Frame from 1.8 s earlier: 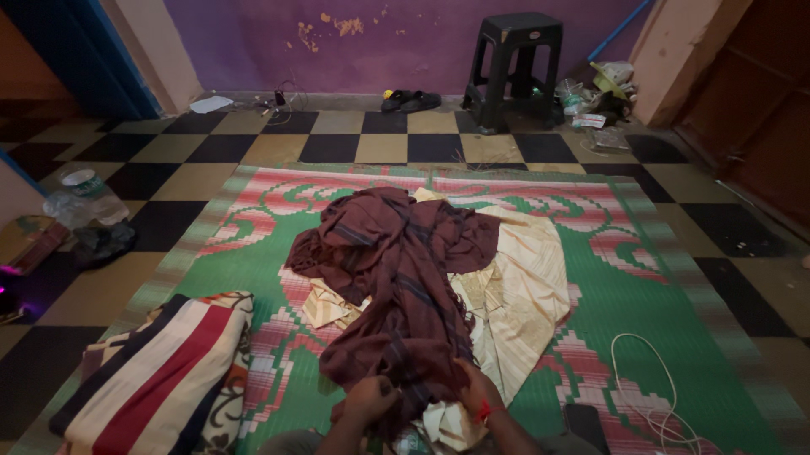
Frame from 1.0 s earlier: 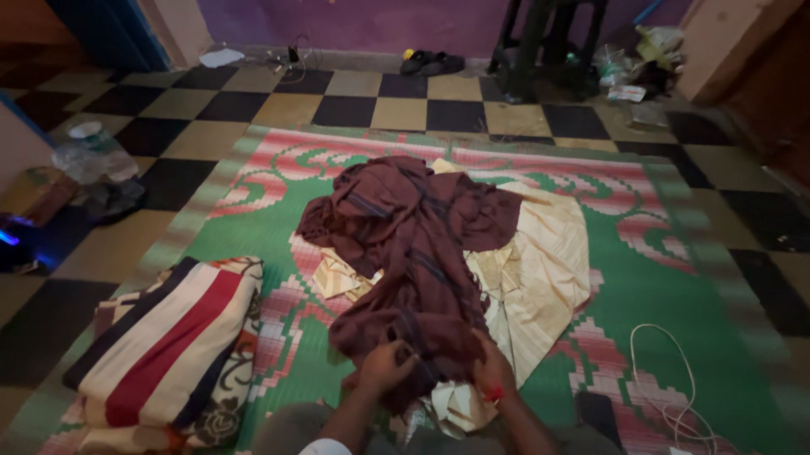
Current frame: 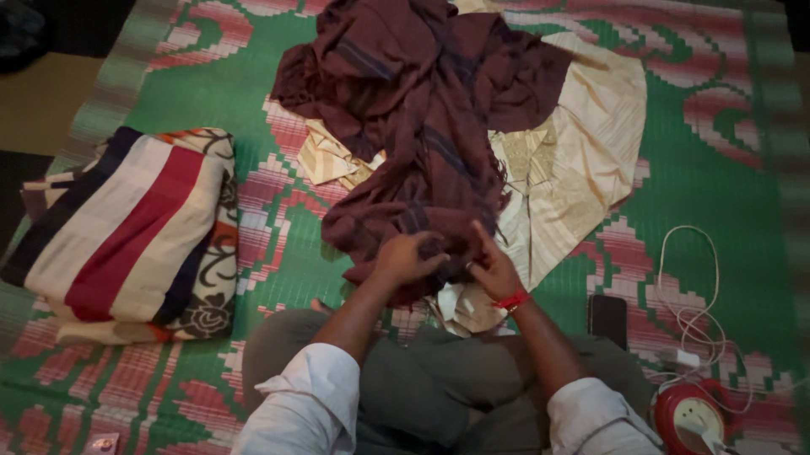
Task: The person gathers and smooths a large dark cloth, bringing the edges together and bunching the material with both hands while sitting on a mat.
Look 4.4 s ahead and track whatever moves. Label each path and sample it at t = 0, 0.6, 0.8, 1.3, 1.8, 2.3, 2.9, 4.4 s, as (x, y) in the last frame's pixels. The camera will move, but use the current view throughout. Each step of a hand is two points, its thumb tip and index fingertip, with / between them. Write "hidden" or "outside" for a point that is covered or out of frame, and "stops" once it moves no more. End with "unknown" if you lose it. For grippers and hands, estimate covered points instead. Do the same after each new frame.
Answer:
dark maroon fringed shawl: (424, 126) (419, 128) (421, 126) (433, 139) (433, 142) (436, 141) (436, 138) (442, 143)
left hand: (445, 259)/(437, 239) (449, 266)/(437, 253) (448, 268)/(444, 254) (470, 321)/(465, 314) (457, 267)/(439, 251) (450, 281)/(430, 273) (440, 276)/(426, 268) (447, 272)/(431, 259)
right hand: (472, 267)/(477, 223) (466, 283)/(448, 250) (464, 260)/(462, 234) (488, 243)/(489, 257) (431, 315)/(453, 319) (456, 269)/(460, 282) (455, 272)/(455, 277) (445, 294)/(446, 299)

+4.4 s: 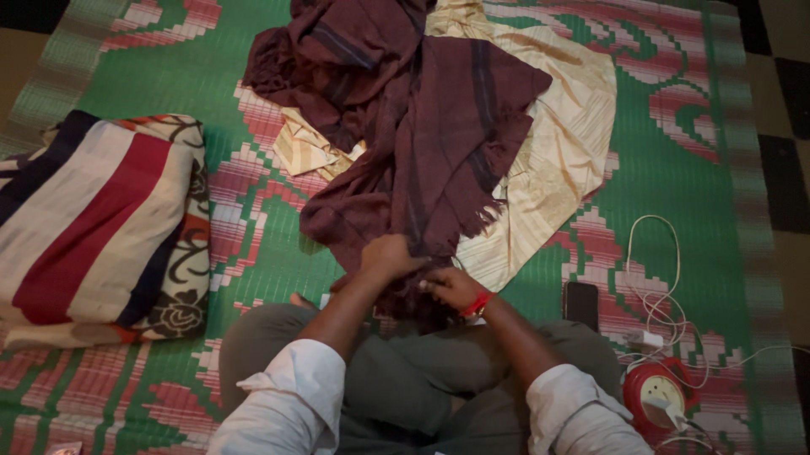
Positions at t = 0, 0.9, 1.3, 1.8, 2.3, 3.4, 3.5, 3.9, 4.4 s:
left hand: (426, 264)/(410, 250) (446, 276)/(433, 272) (443, 261)/(424, 260) (436, 257)/(430, 260) (447, 275)/(421, 278) (435, 259)/(412, 262) (432, 261)/(420, 263) (443, 287)/(440, 291) (446, 289)/(440, 292)
right hand: (424, 285)/(425, 291) (498, 225)/(490, 233) (489, 231)/(477, 239) (454, 249)/(445, 249) (468, 235)/(461, 256) (434, 279)/(443, 289) (438, 276)/(448, 287) (475, 238)/(471, 251) (469, 246)/(470, 253)

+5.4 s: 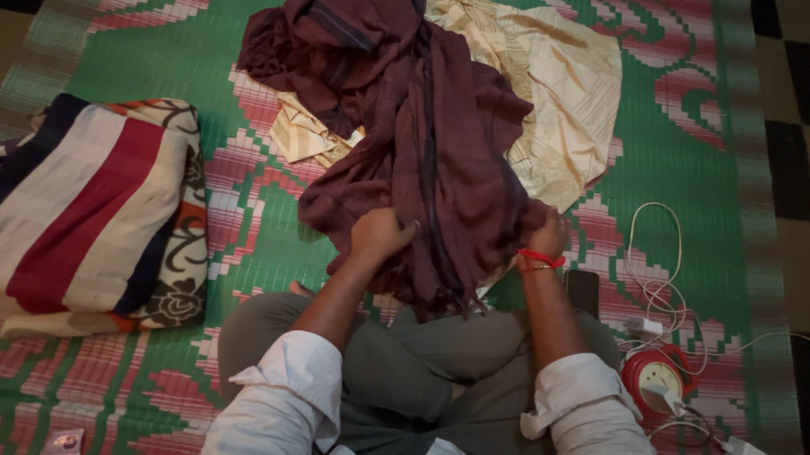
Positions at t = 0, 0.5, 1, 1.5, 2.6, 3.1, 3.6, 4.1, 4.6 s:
left hand: (418, 227)/(396, 228) (422, 230)/(405, 230) (425, 252)/(420, 211) (403, 197)/(387, 187) (411, 239)/(402, 203) (387, 222)/(380, 215) (392, 241)/(386, 235) (426, 238)/(430, 233) (435, 246)/(436, 236)
right hand: (556, 208)/(542, 207) (444, 259)/(454, 251) (446, 246)/(457, 238) (460, 243)/(462, 220) (471, 229)/(474, 227) (482, 229)/(473, 211) (472, 228)/(469, 221) (470, 225)/(471, 216) (459, 254)/(446, 239)

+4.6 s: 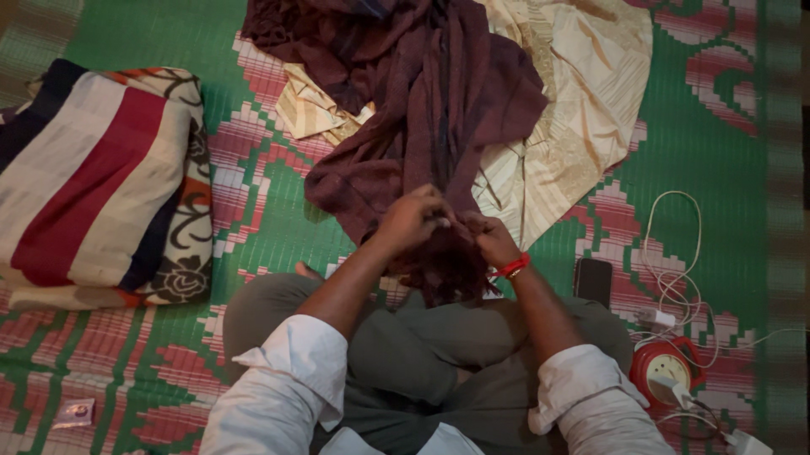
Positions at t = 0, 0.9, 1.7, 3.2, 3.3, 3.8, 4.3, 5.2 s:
left hand: (447, 225)/(449, 215) (443, 222)/(444, 214) (442, 231)/(440, 221) (402, 171)/(393, 163) (388, 161)/(380, 156) (376, 156)/(366, 151) stops
right hand: (470, 233)/(457, 218) (466, 232)/(454, 227) (446, 235)/(454, 230) (465, 218)/(467, 209) (465, 219)/(468, 212) (453, 228)/(467, 193) (452, 233)/(465, 201) (475, 258)/(472, 259)

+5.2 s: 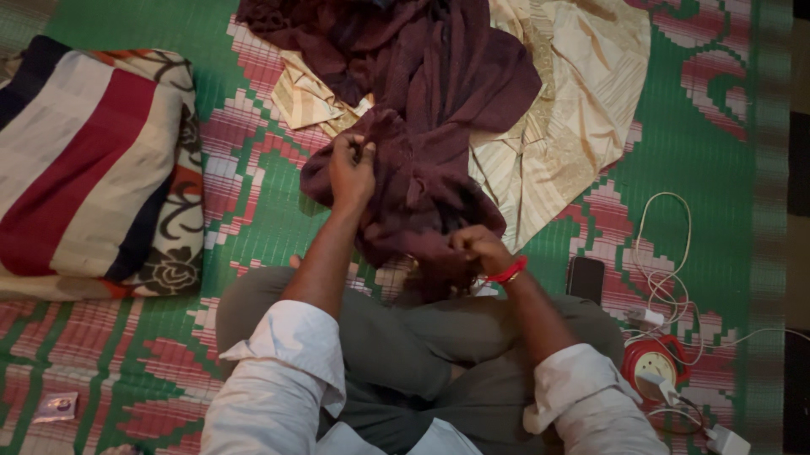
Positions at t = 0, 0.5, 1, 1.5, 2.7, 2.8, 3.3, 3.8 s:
left hand: (371, 144)/(361, 141) (370, 143)/(359, 141) (372, 142)/(360, 137) (382, 142)/(370, 142) (363, 134)/(354, 135) (363, 134)/(353, 132) (370, 135)/(364, 127) (424, 207)/(405, 162)
right hand: (470, 253)/(467, 254) (451, 248)/(441, 235) (469, 240)/(467, 220) (491, 206)/(499, 201) (470, 213)/(489, 216) (464, 221)/(478, 208) (462, 238)/(457, 215) (486, 211)/(493, 205)

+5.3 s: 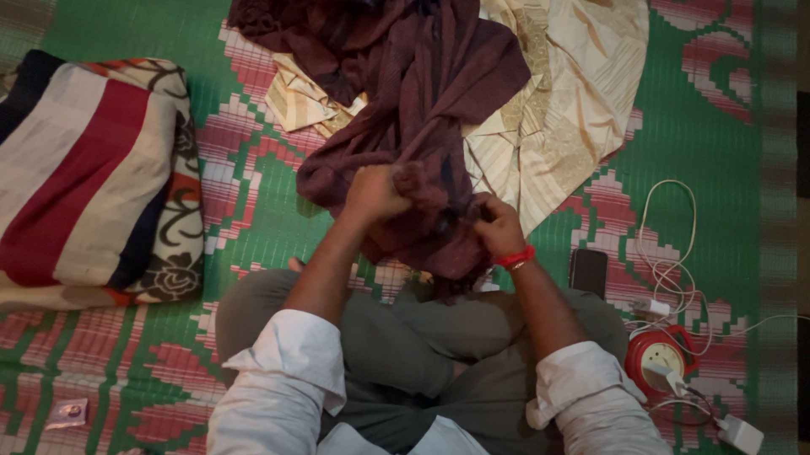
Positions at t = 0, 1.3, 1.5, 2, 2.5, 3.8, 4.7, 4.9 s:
left hand: (411, 201)/(406, 178) (420, 205)/(406, 168) (416, 201)/(409, 168) (409, 195)/(410, 184) (425, 211)/(425, 176) (369, 151)/(355, 143) stops
right hand: (469, 220)/(467, 206) (458, 237)/(453, 228) (464, 227)/(469, 218) (446, 244)/(453, 244) (459, 228)/(465, 222) (467, 231)/(480, 227) (460, 223)/(453, 208) (458, 230)/(455, 216)

